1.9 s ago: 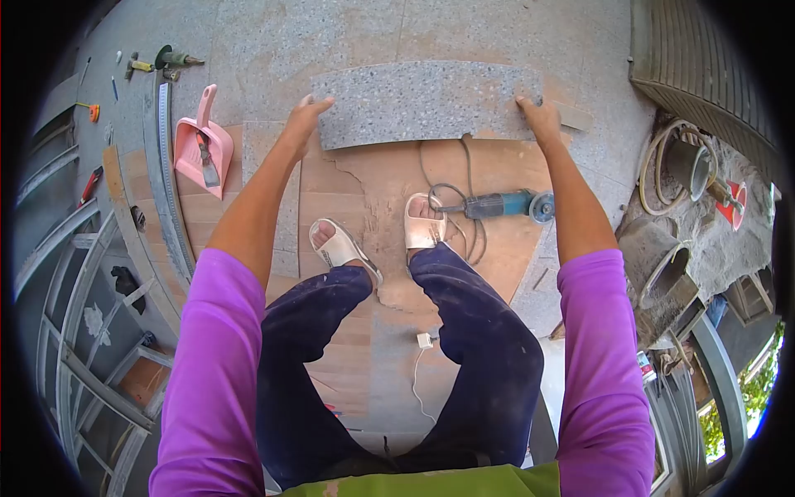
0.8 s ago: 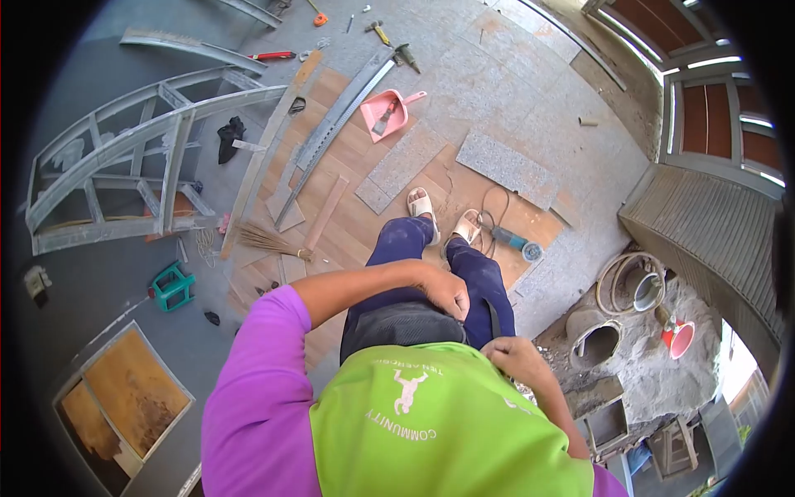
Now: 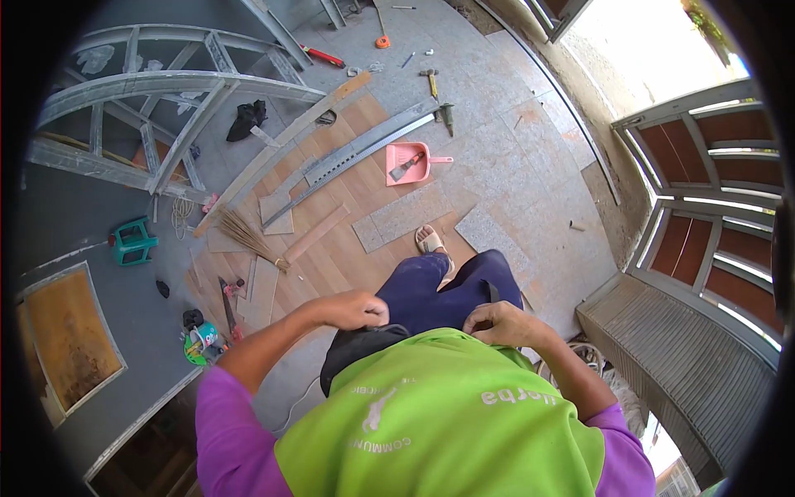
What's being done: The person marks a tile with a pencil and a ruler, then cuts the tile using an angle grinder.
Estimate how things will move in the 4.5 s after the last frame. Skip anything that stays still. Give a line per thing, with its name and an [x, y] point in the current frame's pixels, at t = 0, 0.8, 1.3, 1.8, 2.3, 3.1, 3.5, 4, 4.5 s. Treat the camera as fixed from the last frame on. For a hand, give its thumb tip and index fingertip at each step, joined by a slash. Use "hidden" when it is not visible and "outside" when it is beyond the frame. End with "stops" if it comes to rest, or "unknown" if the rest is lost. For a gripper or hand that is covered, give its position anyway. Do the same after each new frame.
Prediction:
blue pencil with white end: [409, 58] [409, 58] [409, 58] [409, 58] [409, 58] [408, 65] [422, 39] [438, 42] [461, 46]
left hand: [381, 324]/[380, 325] [453, 338]/[456, 343] [479, 197]/[484, 205] [478, 120]/[486, 131] [504, 70]/[507, 81] [528, 67]/[532, 81] [549, 84]/[558, 92] [580, 134]/[586, 129] [546, 266]/[549, 259]
right hand: [473, 337]/[470, 333] [528, 136]/[529, 141] [563, 76]/[567, 80] [520, 36]/[523, 38] [451, 26]/[455, 26] [412, 59]/[409, 60] [433, 38]/[429, 40] [441, 9]/[436, 10] [444, 58]/[444, 56]

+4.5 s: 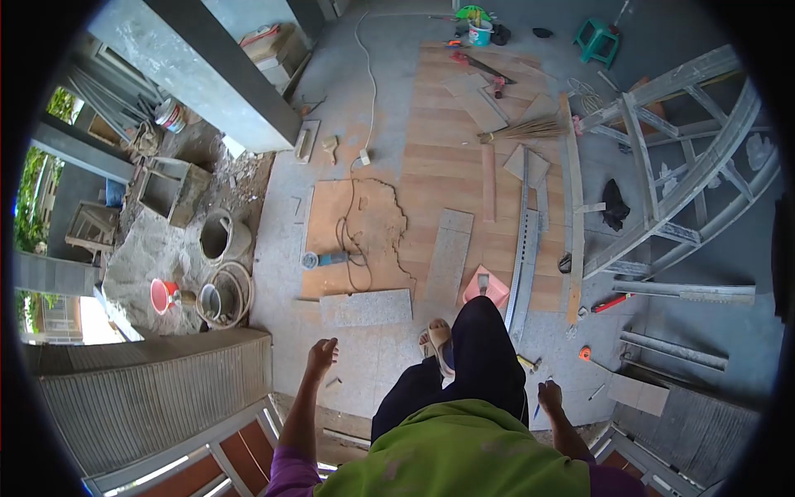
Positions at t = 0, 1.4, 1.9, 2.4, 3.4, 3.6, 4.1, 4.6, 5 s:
yellow try square ruler: hidden [477, 19] [477, 19] [477, 19] [480, 20] [484, 2] outside outside [440, 29]
left hand: [335, 339]/[336, 346] [319, 118]/[319, 128] [351, 28]/[349, 33] outside [482, 16]/[481, 18] outside/[487, 1] outside outside [486, 27]/[477, 32]
right hand: [540, 386]/[541, 389] [470, 91]/[475, 98] [461, 47]/[465, 54] [462, 34]/[462, 40] [346, 20]/[344, 17] [350, 16]/[347, 17] outside/[409, 3] outside [404, 22]/[404, 26]

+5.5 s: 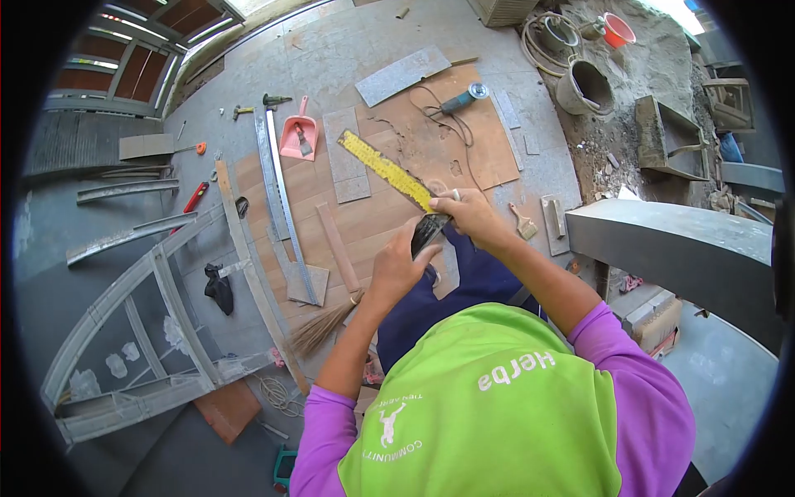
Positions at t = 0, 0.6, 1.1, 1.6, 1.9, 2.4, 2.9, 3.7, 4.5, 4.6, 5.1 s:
blue pencil with white end: hidden [458, 87] [436, 65] [430, 85] [429, 85] [430, 88] [430, 84] [433, 83] [431, 75] stops
yellow try square ruler: [390, 173] [384, 54] [396, 54] [406, 71] stops
left hand: [437, 249]/[418, 219] [404, 80]/[395, 68] [408, 76]/[402, 67] [416, 93]/[413, 83] stops
right hand: [434, 201]/[431, 208] [444, 77]/[449, 88] [425, 65]/[430, 74] [420, 82]/[420, 86] [419, 83]/[420, 86] [420, 83]/[419, 85] [422, 83]/[421, 83] [425, 82]/[424, 83] [427, 73]/[425, 75] stops

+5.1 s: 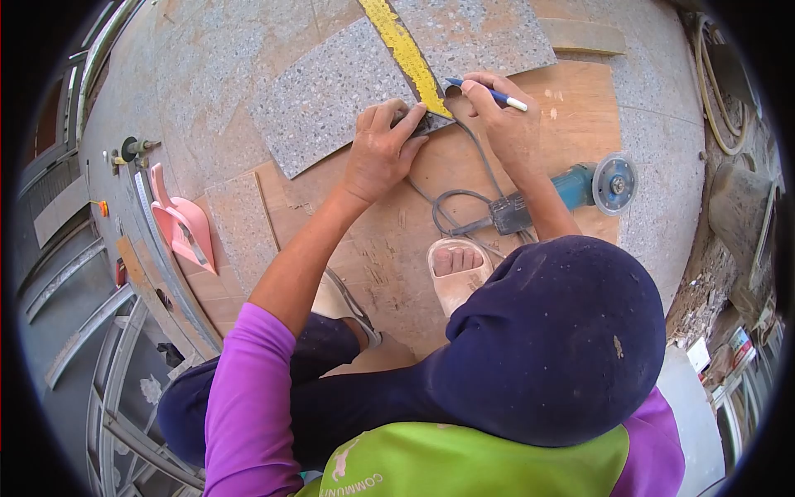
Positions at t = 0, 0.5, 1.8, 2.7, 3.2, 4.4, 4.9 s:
blue pencil with white end: [488, 93] [479, 93] [477, 93] [473, 135] [486, 132] [490, 133] [502, 83]
yellow try square ruler: [404, 51] [404, 49] [404, 51] [407, 48] [423, 47] stops
right hand: [468, 86]/[466, 79] [463, 87]/[457, 82] [462, 88]/[454, 83] [447, 111]/[441, 114] [462, 106]/[457, 98] [468, 105]/[461, 100] [496, 65]/[483, 77]

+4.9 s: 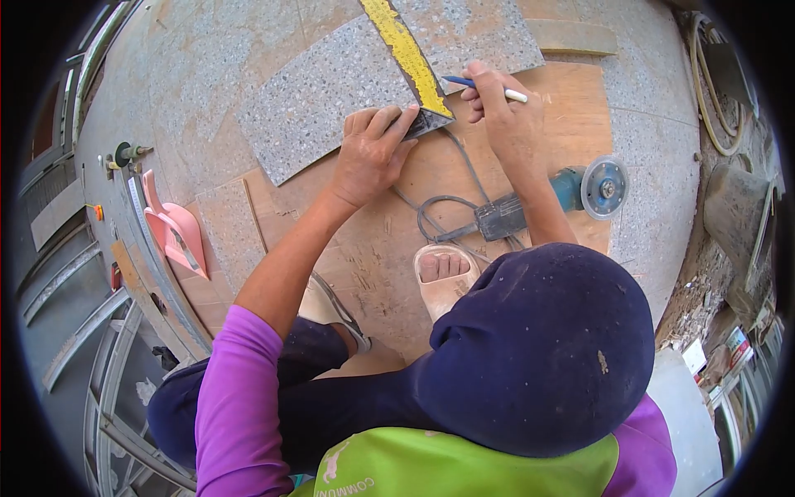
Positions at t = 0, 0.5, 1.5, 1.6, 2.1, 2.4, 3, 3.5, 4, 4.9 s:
blue pencil with white end: [484, 87] [476, 84] [483, 100] [486, 106] [508, 110] [495, 129] [670, 203] [647, 199] hidden hidden
yellow try square ruler: [406, 52] [405, 52] [406, 54] [406, 53] [346, 44] [197, 122] [189, 220] [209, 204] [221, 201] [218, 200]
left hand: [409, 145]/[417, 108] [409, 145]/[417, 108] [409, 145]/[417, 108] [409, 145]/[417, 108] [345, 132]/[342, 94] [215, 185]/[204, 162] [233, 267]/[218, 252] [243, 266]/[230, 247] [247, 261]/[235, 244] [245, 251]/[228, 238]
right hand: [478, 68]/[465, 81] [467, 73]/[456, 75] [474, 87]/[464, 92] [476, 90]/[467, 99] [480, 94]/[479, 124] [469, 123]/[482, 146] [659, 192]/[657, 207] [640, 200]/[646, 196] [631, 204]/[639, 199] [607, 222]/[609, 219]

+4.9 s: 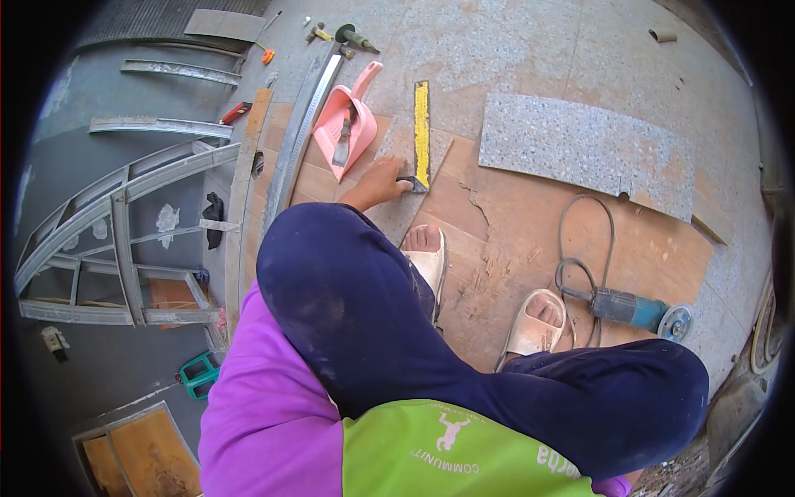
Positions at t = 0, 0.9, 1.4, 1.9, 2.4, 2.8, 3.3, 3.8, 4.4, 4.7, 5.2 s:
grey speckled tile with notch: [589, 147] [589, 147] [589, 147] [589, 147] [589, 147] [589, 147] [589, 147] [589, 147] [589, 147] [597, 151] [572, 53]
teal angle grinder: [640, 312] [640, 312] [643, 312] [661, 325] [724, 312] [715, 318] [709, 325] [696, 334] [680, 347] [673, 355] [672, 371]
left hand: [410, 187]/[402, 166] [503, 165]/[496, 153] [603, 322]/[609, 298] [634, 345]/[640, 321] [690, 369]/[694, 342] [682, 368]/[686, 334] [677, 370]/[686, 326] [653, 366]/[663, 340] [667, 221]/[674, 187] [665, 194]/[671, 174] [668, 48]/[651, 27]
right hand: [661, 355]/[660, 357] [643, 331]/[629, 337] [642, 313]/[626, 319] [678, 340]/[664, 314] [740, 360]/[734, 315] [734, 357]/[722, 311] [729, 358]/[711, 323] [696, 335]/[687, 332] [674, 355]/[665, 351] [666, 363]/[659, 360] [664, 382]/[658, 376]

